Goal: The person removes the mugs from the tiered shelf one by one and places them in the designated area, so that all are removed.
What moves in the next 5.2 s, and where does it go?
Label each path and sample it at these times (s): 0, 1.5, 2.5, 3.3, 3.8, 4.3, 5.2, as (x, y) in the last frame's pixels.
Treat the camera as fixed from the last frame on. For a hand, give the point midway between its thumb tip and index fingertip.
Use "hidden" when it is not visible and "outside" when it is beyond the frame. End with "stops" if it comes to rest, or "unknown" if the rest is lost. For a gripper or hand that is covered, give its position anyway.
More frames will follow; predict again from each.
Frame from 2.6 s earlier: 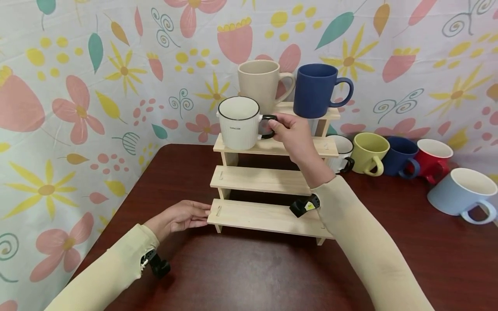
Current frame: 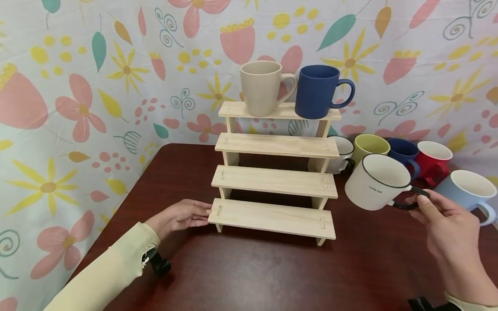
white mug with black rim and handle: (377, 182) (408, 183) (421, 188) (423, 190) (423, 189) (419, 187) (419, 187)
right hand: (425, 190) (450, 198) (460, 205) (456, 205) (452, 204) (448, 204) (429, 141)

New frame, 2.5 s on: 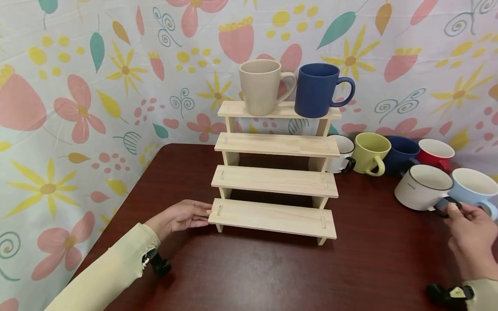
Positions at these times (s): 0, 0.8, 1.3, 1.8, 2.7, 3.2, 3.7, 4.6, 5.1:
right hand: (462, 204) (458, 203) (455, 203) (450, 202) (431, 140) (402, 104) (373, 81) (349, 81) (350, 83)

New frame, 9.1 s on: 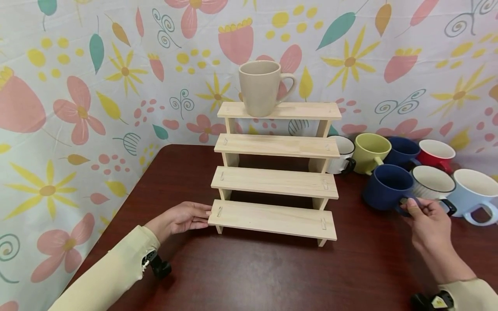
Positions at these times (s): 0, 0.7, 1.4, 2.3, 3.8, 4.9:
right hand: (418, 199) (418, 201) (416, 201) (412, 202) (337, 111) (292, 78)

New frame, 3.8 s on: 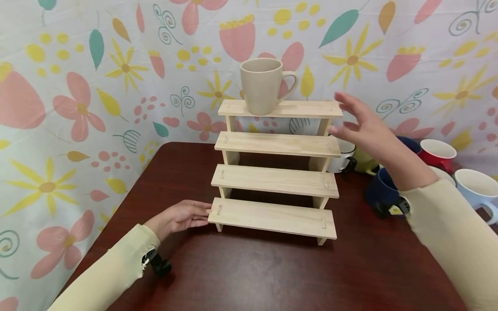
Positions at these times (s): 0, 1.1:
right hand: (339, 110) (294, 76)

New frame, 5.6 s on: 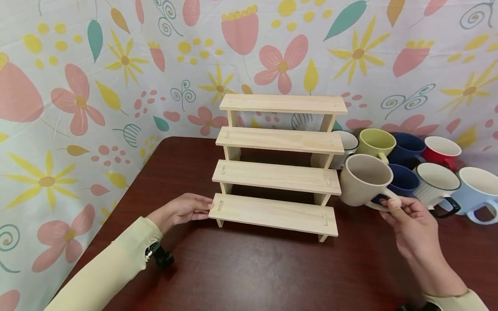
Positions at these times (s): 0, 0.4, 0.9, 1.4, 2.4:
beige mug: (364, 180) (360, 182) (354, 180) (353, 177) (351, 174)
right hand: (398, 198) (389, 201) (381, 198) (376, 197) (362, 196)

